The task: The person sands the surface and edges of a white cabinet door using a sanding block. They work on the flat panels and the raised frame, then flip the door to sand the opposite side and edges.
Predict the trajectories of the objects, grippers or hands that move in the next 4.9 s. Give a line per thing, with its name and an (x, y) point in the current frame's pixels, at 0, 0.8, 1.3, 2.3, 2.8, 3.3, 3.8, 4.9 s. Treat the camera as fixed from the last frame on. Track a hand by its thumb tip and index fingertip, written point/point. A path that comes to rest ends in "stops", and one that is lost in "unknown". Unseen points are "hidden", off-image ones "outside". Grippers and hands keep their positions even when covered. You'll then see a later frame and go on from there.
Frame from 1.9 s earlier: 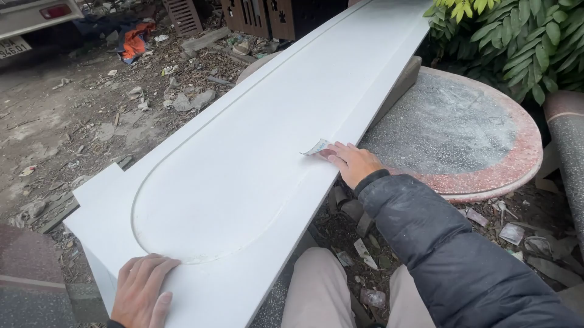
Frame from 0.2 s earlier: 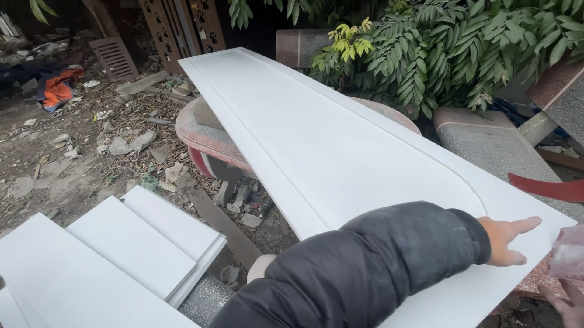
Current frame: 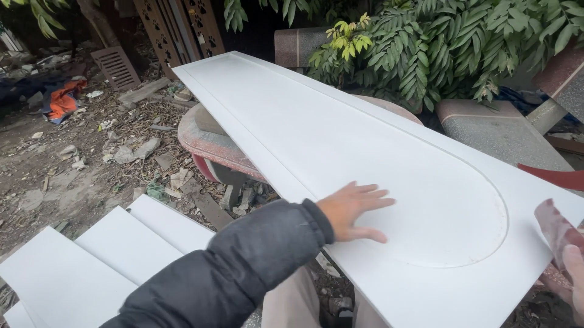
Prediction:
long white cabinet door: (324, 146) (315, 122) (286, 108) (275, 124) stops
folded sandpaper piece: (557, 230) (415, 129) (387, 119) (395, 94) (389, 89) (403, 92) (414, 94) (362, 93)
left hand: (389, 240)/(400, 202) (429, 218)/(422, 189) (349, 151)/(343, 143) (280, 120)/(264, 104) (279, 122)/(264, 102) (279, 121)/(262, 104) (290, 108)/(281, 89) (289, 110)/(282, 91)
right hand: (552, 237)/(545, 212) (420, 125)/(423, 126) (390, 127)/(386, 125) (384, 101)/(386, 98) (380, 98)/(381, 93) (393, 101)/(396, 96) (406, 101)/(411, 98) (356, 99)/(361, 95)

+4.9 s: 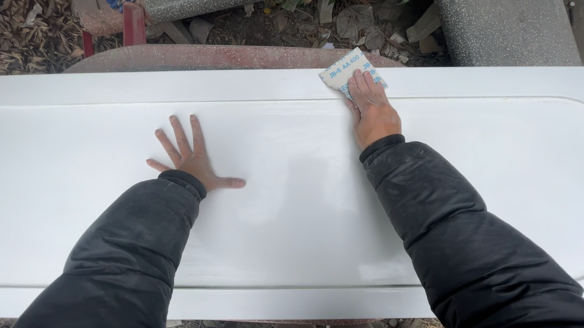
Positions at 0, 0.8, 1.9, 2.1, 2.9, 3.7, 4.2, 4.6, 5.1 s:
folded sandpaper piece: (353, 77) (307, 71) (285, 89) (397, 67) (452, 72) (546, 64) (490, 69) (507, 87) (505, 82)
left hand: (251, 186)/(193, 117) (249, 187)/(195, 115) (239, 184)/(188, 115) (240, 184)/(190, 116) (231, 185)/(182, 118) (254, 196)/(206, 131) (251, 196)/(204, 130) (261, 197)/(210, 132) (267, 195)/(213, 131)
right hand: (347, 99)/(349, 78) (330, 106)/(315, 79) (305, 113)/(296, 88) (398, 99)/(399, 74) (443, 106)/(450, 79) (541, 95)/(546, 71) (508, 98)/(503, 74) (525, 105)/(526, 81) (522, 102)/(522, 81)

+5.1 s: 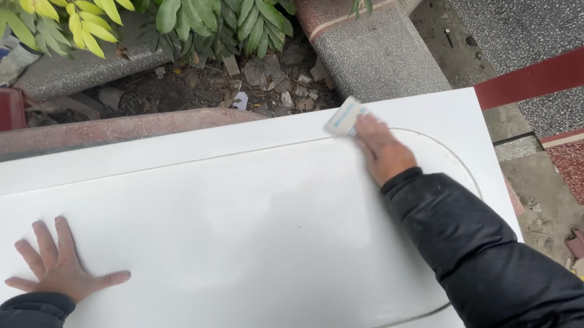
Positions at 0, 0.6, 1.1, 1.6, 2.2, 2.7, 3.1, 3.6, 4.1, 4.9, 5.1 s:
folded sandpaper piece: (351, 120) (239, 137) (241, 132) (114, 162) (156, 171) (110, 152) (217, 148) (214, 146) outside outside (164, 162)
left hand: (130, 276)/(54, 218) (142, 272)/(63, 214) (147, 272)/(72, 213) (138, 259)/(71, 216) (150, 187)/(155, 162) (125, 171)/(118, 147) (214, 164)/(217, 139) (217, 164)/(218, 137) outside (5, 189)/outside (160, 181)/(168, 156)
right hand: (368, 137)/(365, 117) (276, 158)/(252, 136) (257, 155)/(257, 132) (125, 185)/(126, 165) (217, 237)/(228, 201) (208, 254)/(221, 212) (209, 258)/(218, 215) (205, 264)/(219, 213) (226, 259)/(230, 211) stops

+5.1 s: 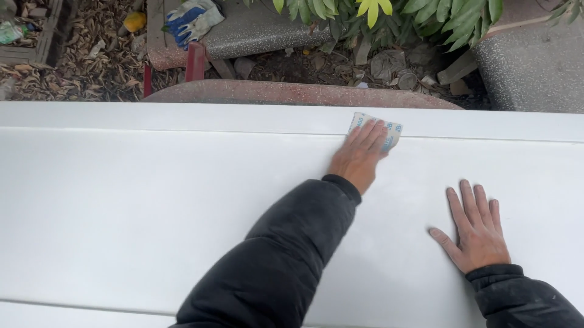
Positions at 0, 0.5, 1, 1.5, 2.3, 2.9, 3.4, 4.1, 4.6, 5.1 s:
folded sandpaper piece: (376, 132) (179, 116) (20, 127) (170, 121) (54, 116) outside (36, 115) (150, 164) (219, 110) (253, 125)
left hand: (367, 149)/(379, 127) (190, 141)/(197, 113) (45, 136)/(36, 122) (155, 140)/(164, 114) (63, 132)/(59, 112) outside (42, 132)/(33, 112) (137, 150)/(155, 162) (133, 187)/(122, 181) (150, 181)/(135, 180)
right hand: (430, 231)/(448, 189) (428, 233)/(456, 187) (345, 251)/(366, 207) (253, 229)/(264, 183) (249, 231)/(260, 187) unknown

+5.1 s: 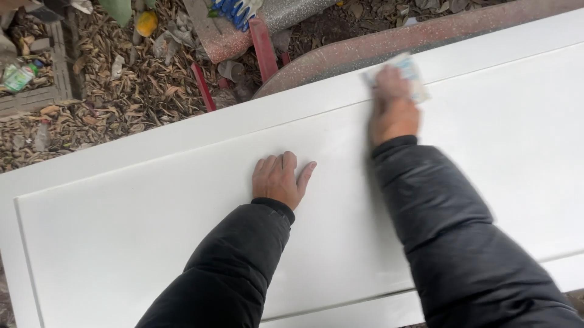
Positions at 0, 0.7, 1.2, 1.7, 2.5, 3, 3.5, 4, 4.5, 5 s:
folded sandpaper piece: (400, 78) (416, 73) (331, 110) (375, 69) (422, 54) (482, 60) (483, 44) (424, 57) (384, 87) (403, 72)
left hand: (315, 169)/(293, 173) (306, 157)/(290, 169) (306, 161)/(291, 172) (304, 162)/(288, 173) (302, 161)/(286, 172) (299, 161)/(283, 173) (292, 169)/(273, 175) stops
right hand: (370, 100)/(366, 79) (388, 87)/(389, 69) (340, 120)/(331, 103) (371, 91)/(364, 77) (402, 75)/(401, 62) (458, 84)/(442, 59) (466, 76)/(464, 49) (438, 87)/(430, 60) (422, 100)/(399, 72) (437, 93)/(414, 64)

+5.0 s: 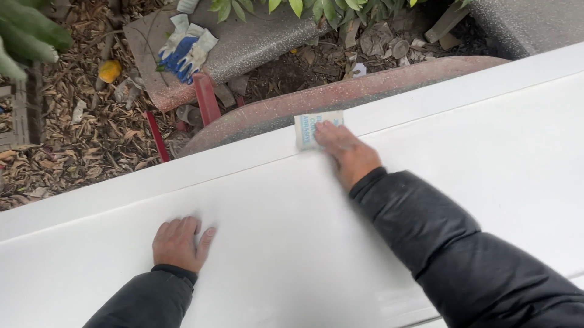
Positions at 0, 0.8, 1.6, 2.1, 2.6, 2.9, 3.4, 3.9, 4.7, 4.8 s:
folded sandpaper piece: (318, 130) (375, 120) (364, 118) (304, 144) (261, 161) (454, 82) (533, 65) (578, 57) (525, 52) outside
left hand: (211, 229)/(195, 236) (213, 228)/(194, 236) (218, 229)/(200, 235) (216, 227)/(200, 237) (209, 227)/(195, 237) (217, 225)/(210, 229) (440, 188)/(410, 184) (435, 190)/(409, 180) (429, 190)/(406, 178) (435, 189)/(410, 178)
right hand: (352, 148)/(326, 123) (375, 142)/(376, 121) (357, 146)/(360, 127) (316, 161)/(311, 137) (287, 175)/(273, 156) (438, 103)/(440, 87) (507, 83)/(511, 71) (551, 76)/(560, 58) (549, 76)/(538, 55) outside

